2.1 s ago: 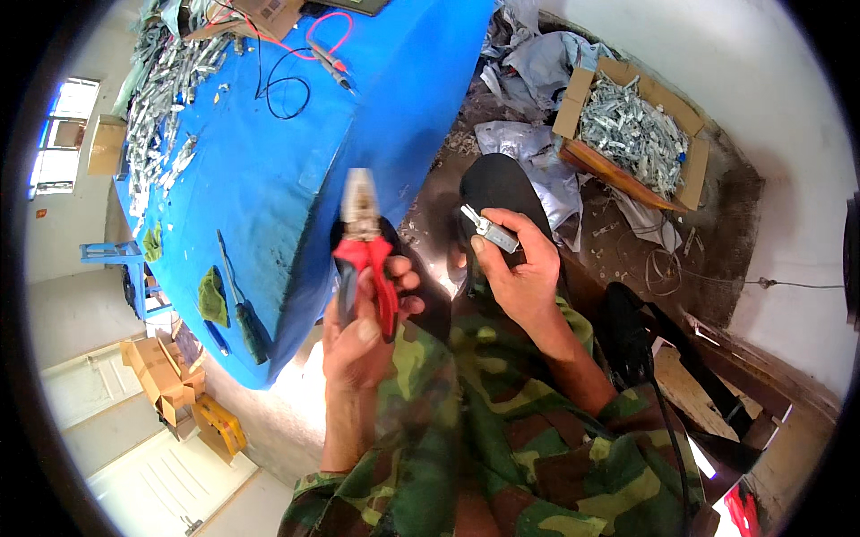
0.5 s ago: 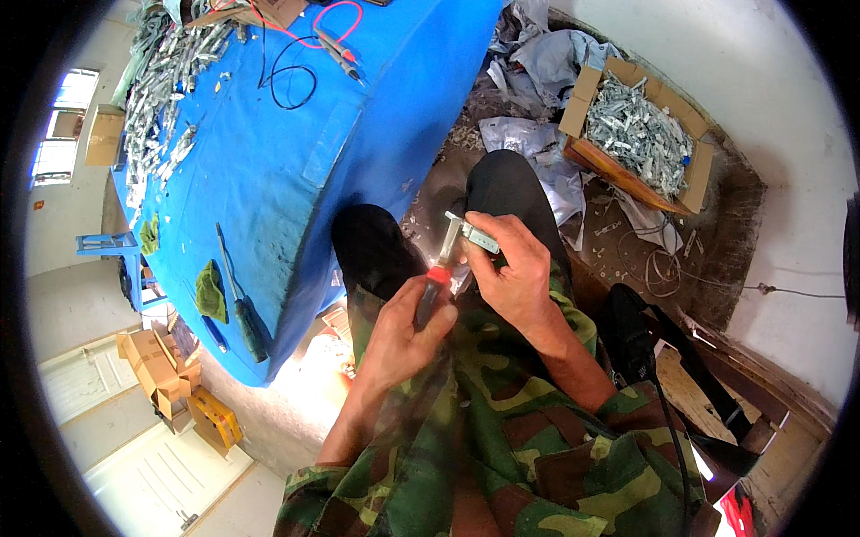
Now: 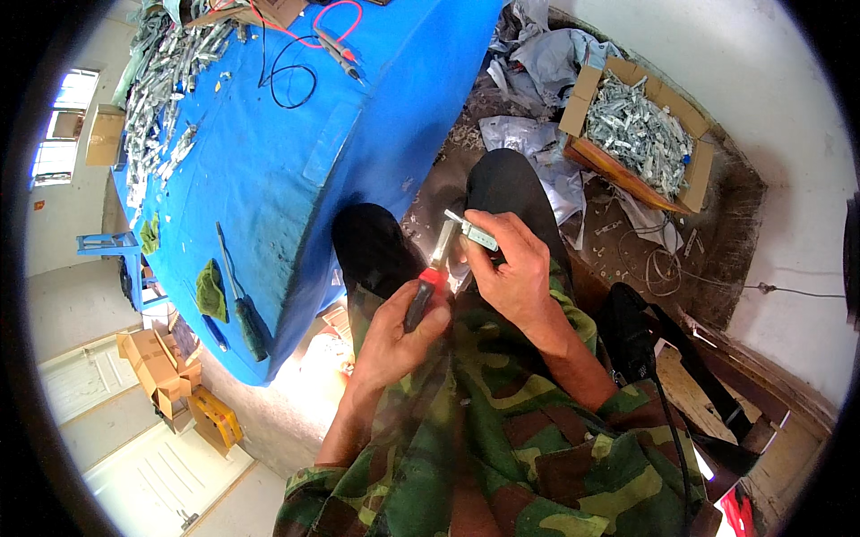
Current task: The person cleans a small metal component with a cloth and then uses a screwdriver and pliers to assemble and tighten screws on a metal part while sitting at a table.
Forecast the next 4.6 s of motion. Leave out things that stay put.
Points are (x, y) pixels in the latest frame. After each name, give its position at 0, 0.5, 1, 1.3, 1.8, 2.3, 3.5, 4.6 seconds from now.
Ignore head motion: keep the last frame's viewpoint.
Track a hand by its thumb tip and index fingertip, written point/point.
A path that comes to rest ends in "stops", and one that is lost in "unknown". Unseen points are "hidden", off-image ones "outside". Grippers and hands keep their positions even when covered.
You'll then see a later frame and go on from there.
red-handled pliers: (431, 275) (431, 273) (431, 273) (431, 272) (404, 247) (417, 284) (406, 276) (402, 282)
small silver metal cylinder: (480, 236) (473, 240) (475, 238) (474, 237) (479, 227) (490, 219) (453, 238) (458, 243)
left hand: (445, 312)/(442, 298) (444, 310)/(437, 293) (456, 309)/(431, 283) (440, 295)/(428, 269) (399, 277)/(387, 240) (431, 310)/(429, 293) (406, 305)/(383, 258) (400, 310)/(384, 265)
right hand: (472, 236)/(473, 214) (466, 245)/(468, 219) (468, 243)/(469, 220) (464, 244)/(469, 222) (463, 233)/(470, 213) (480, 231)/(473, 207) (443, 246)/(445, 224) (447, 251)/(450, 229)

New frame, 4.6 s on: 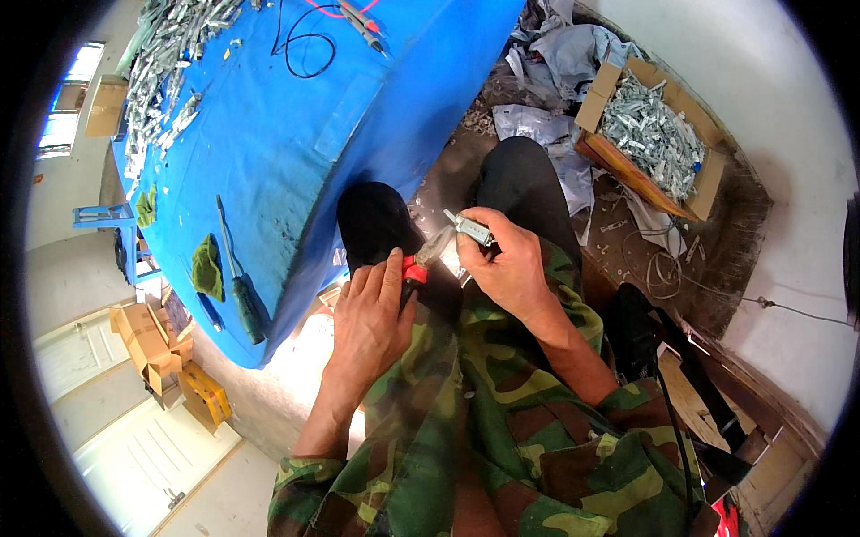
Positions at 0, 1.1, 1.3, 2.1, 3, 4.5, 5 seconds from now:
red-handled pliers: (413, 267) (411, 266) (411, 265) (408, 267) (394, 268) (255, 235) (249, 236)
small silver metal cylinder: (474, 231) (473, 233) (470, 235) (468, 236) (473, 243) (409, 123) (391, 118)
left hand: (409, 297)/(395, 248) (405, 297)/(393, 249) (401, 298)/(391, 247) (399, 300)/(389, 249) (399, 292)/(384, 254) (266, 245)/(269, 230) (258, 239)/(265, 228)
right hand: (463, 238)/(467, 216) (461, 241)/(464, 216) (458, 239)/(463, 213) (457, 244)/(458, 218) (460, 252)/(459, 228) (418, 97)/(413, 116) (406, 91)/(407, 109)

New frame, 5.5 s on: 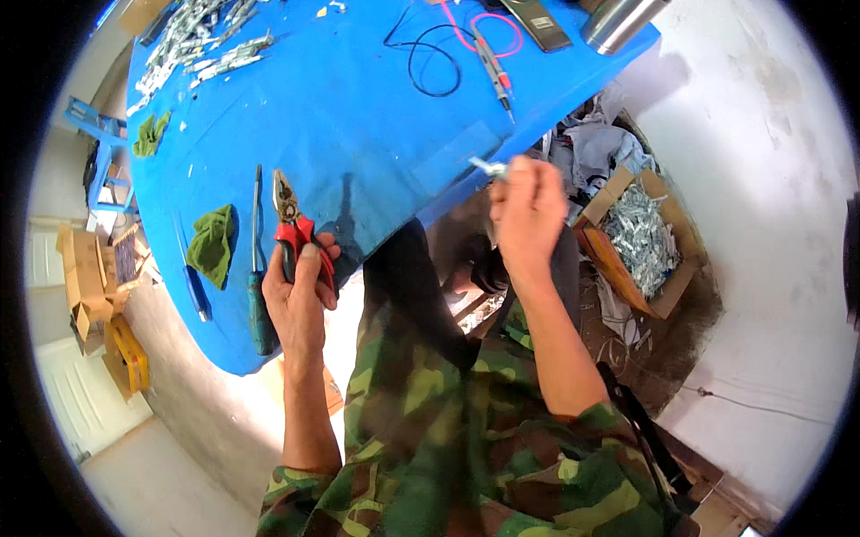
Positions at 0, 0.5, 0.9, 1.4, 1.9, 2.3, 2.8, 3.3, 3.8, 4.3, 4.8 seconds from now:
red-handled pliers: (294, 230) (297, 228) (294, 230) (293, 230) (296, 231) (296, 231) (296, 233) (297, 232) (297, 232) (325, 215) (324, 222)
small silver metal cylinder: (501, 172) (486, 162) (509, 176) (496, 197) (520, 175) (494, 167) (508, 165) (489, 170) (513, 165) (507, 240) (496, 261)
left hand: (308, 241)/(314, 230) (308, 239)/(312, 227) (308, 241)/(310, 228) (308, 239)/(310, 227) (310, 243)/(312, 230) (309, 241)/(311, 229) (310, 238)/(312, 227) (312, 241)/(311, 230) (312, 242)/(313, 230) (334, 234)/(309, 212) (336, 236)/(313, 212)
right hand: (523, 158)/(514, 168) (507, 142)/(504, 155) (535, 157)/(514, 173) (515, 195)/(491, 197) (517, 185)/(515, 171) (501, 174)/(509, 156) (507, 173)/(517, 153) (490, 174)/(499, 158) (500, 176)/(502, 167) (519, 243)/(503, 208) (510, 266)/(487, 239)

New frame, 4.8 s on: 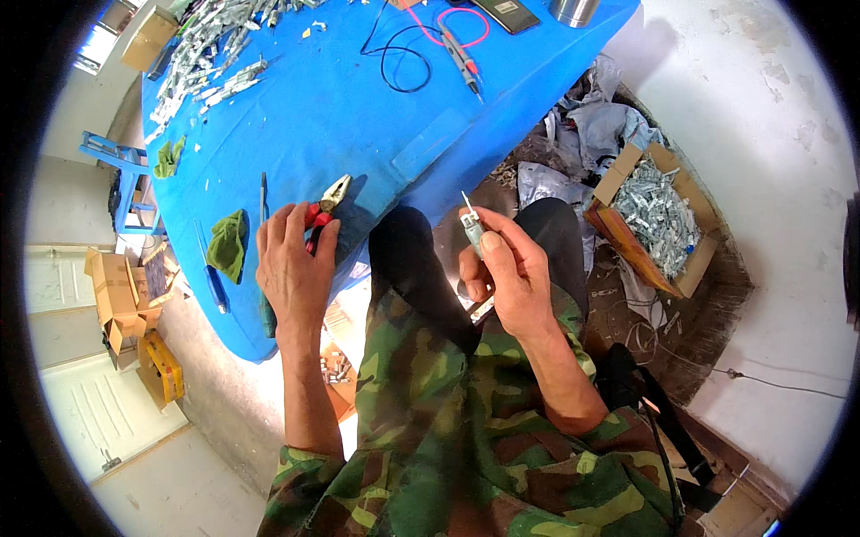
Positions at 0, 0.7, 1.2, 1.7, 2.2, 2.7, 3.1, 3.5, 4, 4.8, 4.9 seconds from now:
small silver metal cylinder: (474, 234) (451, 268) (454, 266) (460, 266) (472, 252) (503, 236) (499, 242) (509, 241) stops
thin blue-handled screwdriver: (212, 273) (212, 273) (212, 273) (212, 273) (212, 273) (212, 265) (213, 289) (438, 318) (450, 317) (473, 314) (475, 312)
left hand: (331, 225)/(309, 205) (423, 237)/(433, 233) (430, 249)/(436, 250) (434, 243)/(441, 247) (435, 246)/(436, 227) (221, 276)/(203, 279) (216, 285)/(225, 289) (422, 342)/(423, 303) (430, 343)/(436, 309) (467, 335)/(464, 307) (470, 332)/(467, 304)
right hand: (487, 237)/(466, 215) (460, 277)/(452, 256) (467, 272)/(453, 255) (461, 276)/(451, 248) (480, 254)/(470, 241) (507, 233)/(495, 226) (509, 240)/(497, 234) (515, 245)/(508, 234) (515, 243)/(511, 229) (507, 246)/(511, 228) (507, 244)/(510, 227)

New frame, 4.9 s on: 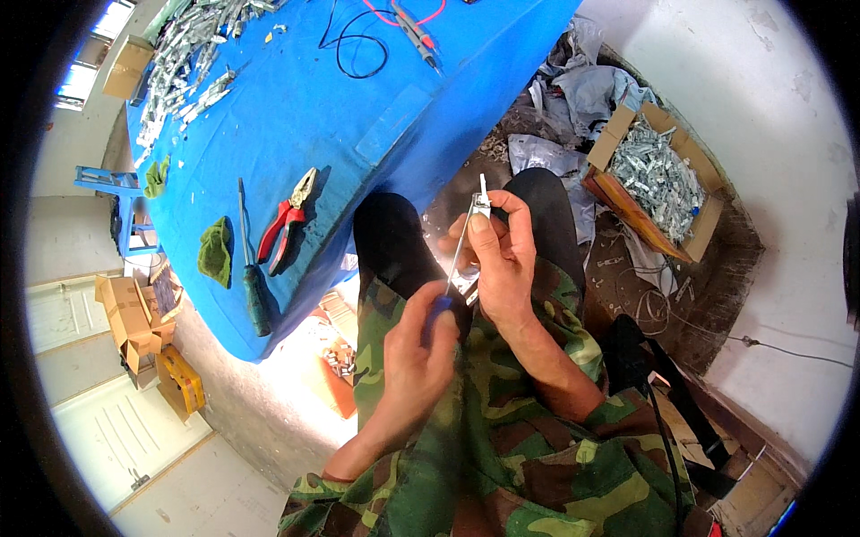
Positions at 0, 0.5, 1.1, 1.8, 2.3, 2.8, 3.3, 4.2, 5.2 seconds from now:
small silver metal cylinder: (481, 211) (482, 216) (466, 235) (451, 246) (438, 269) (433, 270) (429, 270) (453, 243) (466, 243)
thin blue-handled screwdriver: (445, 294) (444, 278) (233, 255) (213, 291) stops
small metal insert with pin: hidden hidden hidden hidden (409, 263) (403, 264) (404, 268) (388, 261) (410, 262)
left hand: (448, 315)/(444, 286) (448, 294)/(446, 268) (245, 264)/(238, 258) (218, 294)/(205, 293) (407, 278)/(402, 261) (401, 270)/(398, 262) (394, 273)/(394, 272) (372, 256)/(379, 254) (387, 255)/(404, 252)
right hand: (479, 219)/(482, 200) (485, 216)/(474, 199) (454, 240)/(456, 218) (436, 252)/(441, 234) (424, 273)/(431, 247) (425, 276)/(426, 254) (430, 285)/(423, 258) (469, 241)/(449, 228) (481, 240)/(458, 226)

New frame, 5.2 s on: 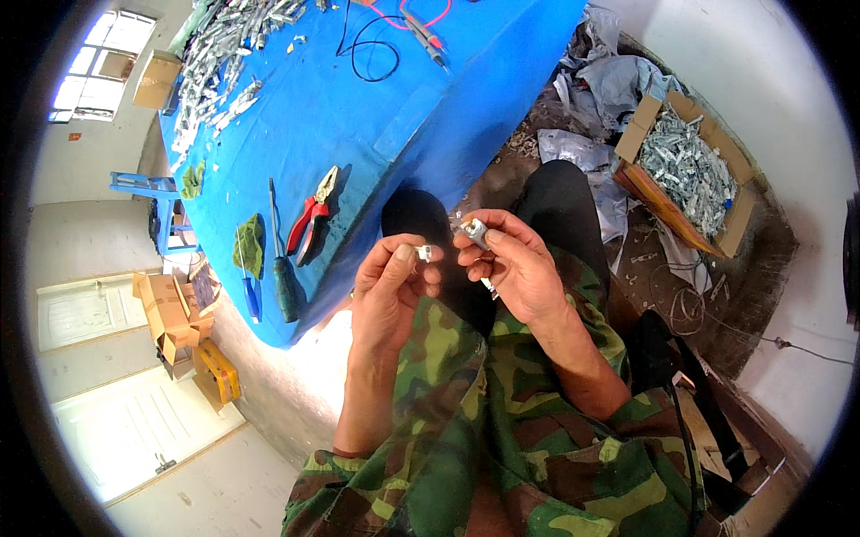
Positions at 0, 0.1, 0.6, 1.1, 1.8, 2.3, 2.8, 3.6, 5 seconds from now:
small silver metal cylinder: (478, 234) (479, 235) (484, 229) (481, 228) (512, 228) (565, 219) (621, 252) (634, 263) (587, 276)
small metal insert with pin: (423, 252) (419, 255) (375, 301) hidden hidden hidden hidden hidden hidden
left hand: (401, 245)/(418, 243) (400, 247)/(414, 245) (358, 296)/(368, 294) (350, 340)/(355, 341) (413, 230)/(417, 227) (580, 199)/(574, 183) (589, 269)/(592, 247) (622, 282)/(625, 263) (559, 272)/(568, 270)
right hand: (492, 230)/(470, 218) (493, 232)/(471, 218) (500, 221)/(473, 223) (496, 224)/(471, 221) (525, 219)/(517, 226) (579, 216)/(568, 218) (644, 249)/(628, 246) (640, 274)/(642, 256) (567, 280)/(580, 256)

